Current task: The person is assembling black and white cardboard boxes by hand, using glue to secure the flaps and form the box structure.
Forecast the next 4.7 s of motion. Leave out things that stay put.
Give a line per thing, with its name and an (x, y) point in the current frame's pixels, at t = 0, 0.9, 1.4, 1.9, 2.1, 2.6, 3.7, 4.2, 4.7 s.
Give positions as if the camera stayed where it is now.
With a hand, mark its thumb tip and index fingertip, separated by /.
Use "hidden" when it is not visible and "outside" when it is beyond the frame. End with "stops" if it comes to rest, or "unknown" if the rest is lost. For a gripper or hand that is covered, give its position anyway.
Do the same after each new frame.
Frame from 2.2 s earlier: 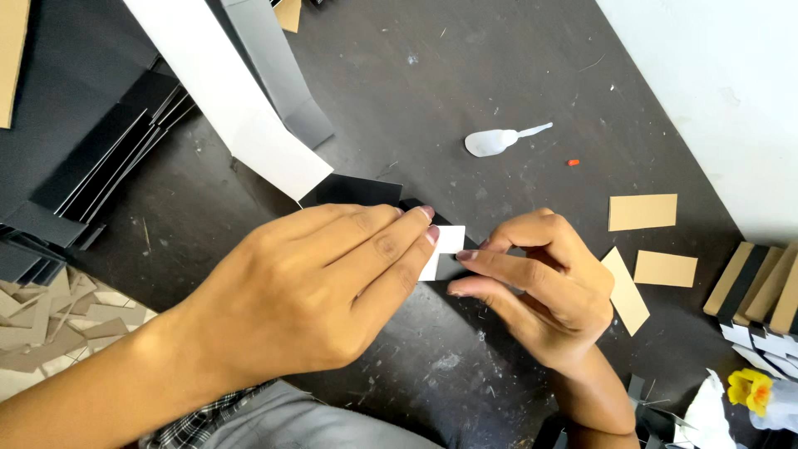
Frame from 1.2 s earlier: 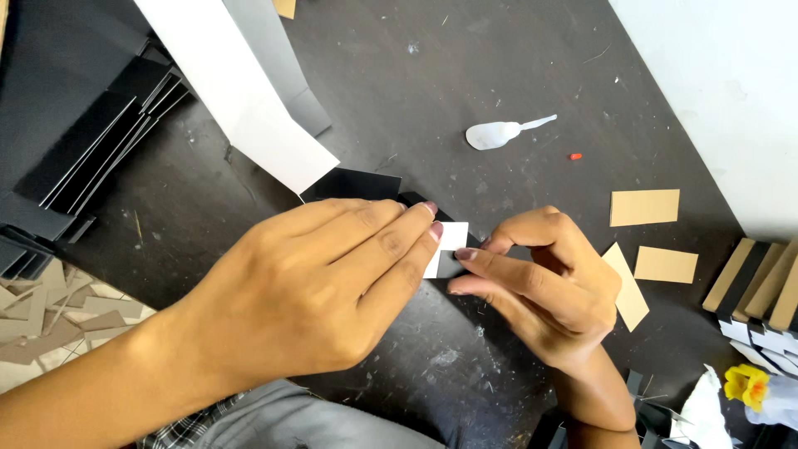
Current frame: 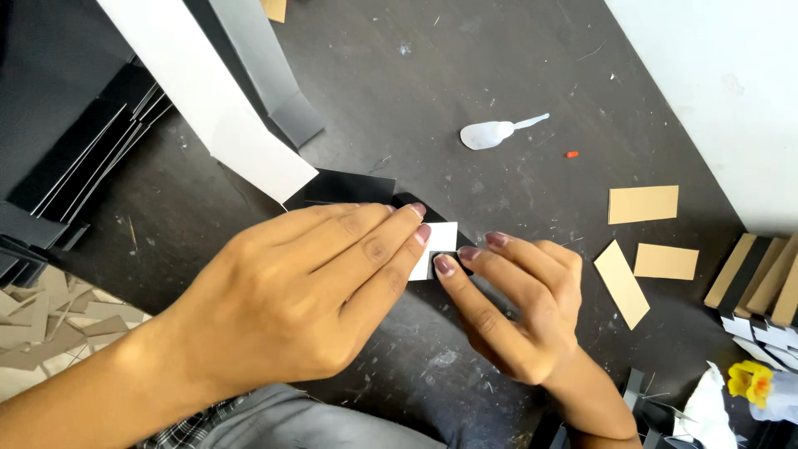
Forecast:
black and white cardboard box: (303, 193) (298, 201) (258, 229) (340, 195) (388, 168) (365, 157) (365, 134) stops
small white glue bottle: (490, 133) (490, 133) (490, 133) (490, 133) (490, 133) (490, 133) (516, 201) (454, 245) (446, 246)
left hand: (405, 247)/(417, 239) (403, 272)/(419, 259) outside/(120, 409) (157, 243)/(69, 234) (110, 291)/(124, 261) (311, 309)/(306, 227) (291, 285)/(296, 208) (267, 285)/(297, 214) (284, 280)/(298, 215)
right hand: (463, 264)/(442, 266) (518, 288)/(480, 277) (500, 259)/(524, 128) (468, 161)/(463, 96) (526, 147)/(452, 122) (448, 183)/(410, 137) (508, 198)/(527, 172) (495, 225)/(474, 223) (489, 221)/(466, 225)

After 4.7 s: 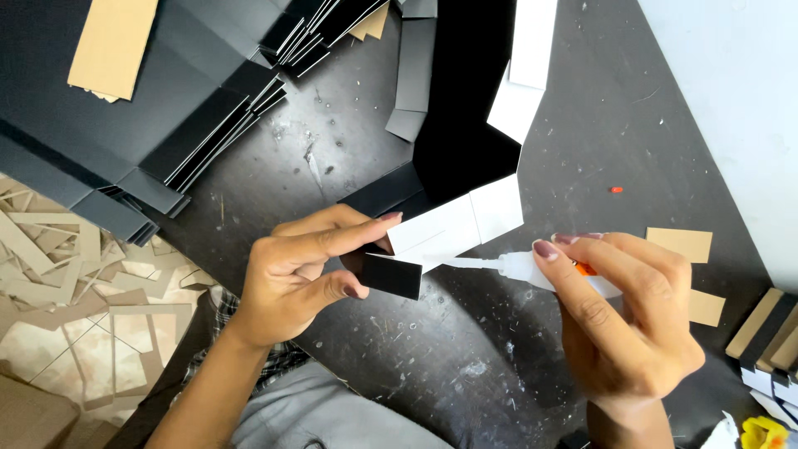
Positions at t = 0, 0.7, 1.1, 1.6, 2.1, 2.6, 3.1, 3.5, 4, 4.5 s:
small white glue bottle: (531, 268) (533, 272) (536, 271) (531, 269) (536, 266) (549, 260) (543, 265) (540, 268) (595, 200) (559, 124)
left hand: (369, 279)/(387, 222) (365, 282)/(386, 222) (362, 280)/(383, 222) (364, 281)/(385, 222) (368, 284)/(382, 222) (370, 284)/(380, 221) (367, 283)/(378, 224) (363, 284)/(376, 224) (362, 287)/(373, 222) (344, 286)/(341, 195)
right hand: (566, 250)/(545, 251) (565, 255)/(543, 255) (572, 251)/(550, 256) (565, 249)/(544, 252) (570, 245)/(551, 247) (575, 247)/(549, 246) (566, 247)/(543, 246) (566, 249)/(542, 249) (579, 201)/(604, 175) (538, 133)/(552, 120)

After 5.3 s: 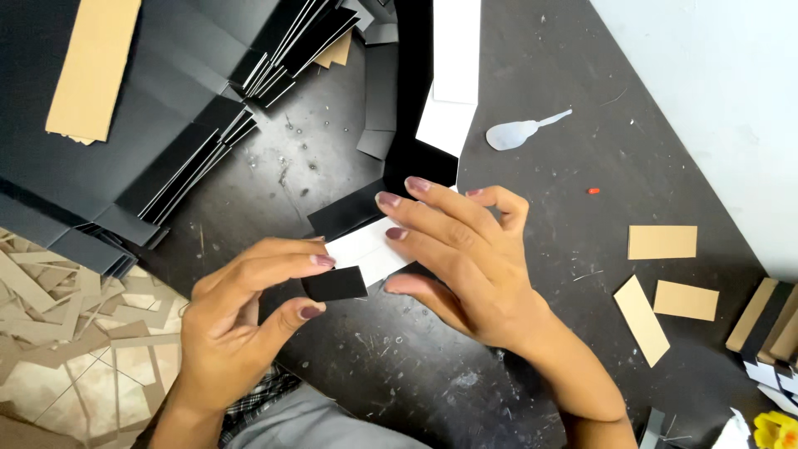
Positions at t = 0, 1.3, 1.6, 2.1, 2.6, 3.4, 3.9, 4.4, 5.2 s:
black and white cardboard box: (411, 168) (421, 181) (420, 182) (423, 182) (423, 185) (420, 190) (399, 179) (384, 206) (359, 289)
left hand: (315, 301)/(320, 267) (338, 285)/(338, 268) (342, 285)/(340, 273) (329, 291)/(350, 278) (337, 287)/(351, 276) (357, 306)/(351, 276) (354, 302)/(341, 242) (312, 317)/(315, 242) (180, 226)/(193, 120)
right hand: (392, 277)/(398, 238) (396, 271)/(382, 258) (396, 271)/(384, 259) (397, 269)/(383, 260) (397, 267)/(385, 262) (396, 285)/(392, 266) (390, 277)/(398, 270) (419, 307)/(464, 294) (477, 332)/(507, 294)

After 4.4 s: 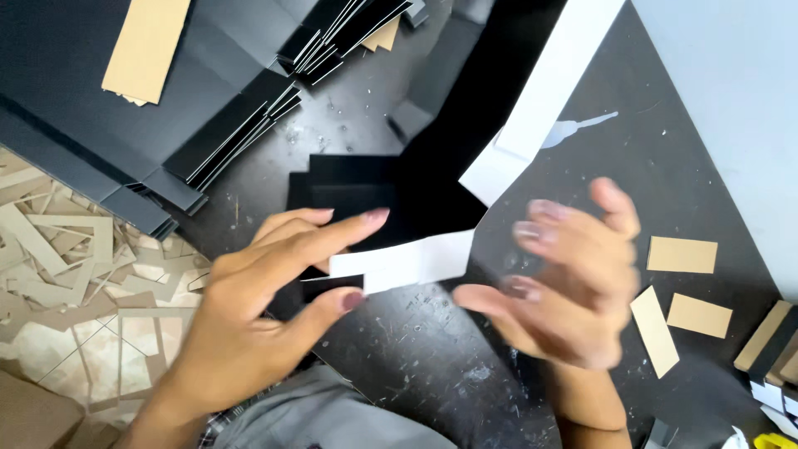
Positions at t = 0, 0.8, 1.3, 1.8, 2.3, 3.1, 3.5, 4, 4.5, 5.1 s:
black and white cardboard box: (436, 187) (403, 267) (381, 260) (429, 283) (403, 240) (396, 236) (375, 210) (431, 172) (440, 178) (443, 182)
small white glue bottle: (564, 130) (564, 130) (564, 130) (564, 130) (564, 130) (564, 130) (552, 136) (664, 227) (544, 277) (527, 261)
left hand: (354, 291)/(366, 217) (259, 182)/(275, 80) (384, 256)/(437, 268) (482, 308)/(431, 223) (389, 314)/(380, 251) (370, 295)/(376, 248) (359, 282)/(351, 227) (427, 239)/(435, 207) (430, 240)/(441, 218) (431, 242)/(446, 221)
right hand: (458, 290)/(512, 280) (518, 319)/(550, 284) (502, 314)/(525, 269) (507, 334)/(545, 295) (465, 322)/(488, 280) (524, 325)/(537, 238) (548, 158)/(581, 121) (644, 237)/(667, 212) (554, 287)/(573, 265) (550, 275)/(556, 250)

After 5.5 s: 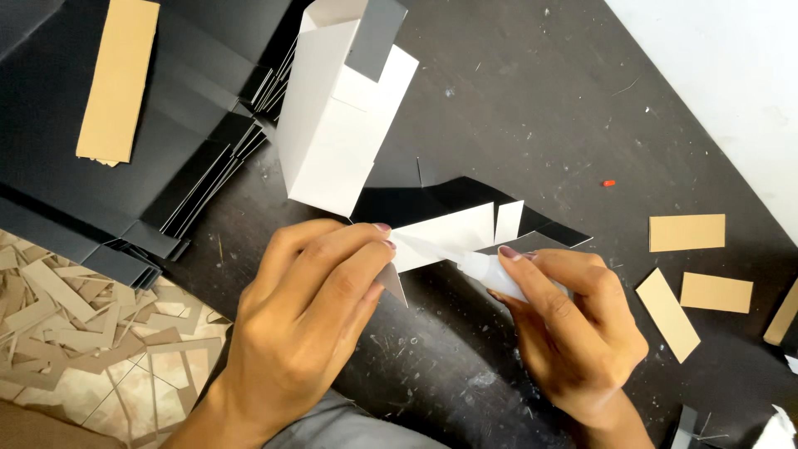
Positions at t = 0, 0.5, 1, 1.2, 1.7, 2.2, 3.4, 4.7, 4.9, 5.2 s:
black and white cardboard box: (377, 208) (368, 210) (362, 205) (365, 207) (363, 212) (366, 209) (383, 215) (381, 229) stops
small white glue bottle: (486, 271) (482, 271) (482, 272) (484, 279) (489, 300) (551, 288) (566, 151) stops
left hand: (371, 265)/(386, 249) (362, 263)/(378, 249) (362, 263)/(371, 243) (365, 266)/(373, 242) (368, 269)/(370, 236) (377, 268)/(374, 225) (392, 269)/(383, 238) (386, 280)/(381, 256) (386, 278)/(382, 249) (384, 277)/(383, 249)
right hand: (511, 278)/(511, 258) (508, 272)/(504, 258) (515, 272)/(508, 263) (522, 279)/(510, 271) (529, 305)/(518, 290) (555, 294)/(581, 267) (587, 192)/(653, 154) (447, 278)/(465, 271) (446, 281)/(468, 276) (445, 286)/(474, 285)

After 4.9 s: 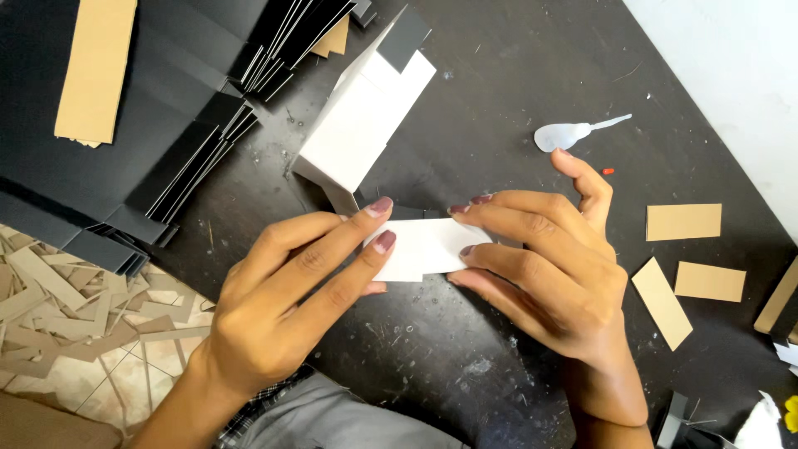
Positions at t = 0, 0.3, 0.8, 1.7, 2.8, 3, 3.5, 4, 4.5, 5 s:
black and white cardboard box: (380, 212) (380, 214) (380, 219) (392, 224) (399, 229) (410, 232) (407, 216) (418, 212) (383, 210) (366, 207)
small white glue bottle: (566, 135) (566, 135) (566, 135) (566, 135) (566, 135) (566, 135) (566, 135) (572, 136) (614, 173) (583, 262)
left hand: (385, 263)/(381, 231) (383, 261)/(383, 232) (384, 273)/(391, 238) (424, 309)/(426, 249) (446, 286)/(445, 244) (423, 251)/(430, 237) (363, 244)/(429, 226) (467, 275)/(484, 214) (446, 257)/(452, 212) (425, 239)/(433, 205)
right hand: (447, 266)/(470, 261) (446, 270)/(476, 270) (448, 277)/(488, 284) (458, 280)/(493, 283) (466, 283)/(497, 291) (478, 286)/(499, 304) (671, 231)/(706, 207) (542, 158)/(608, 116) (590, 180)/(611, 158) (577, 258)/(597, 241)

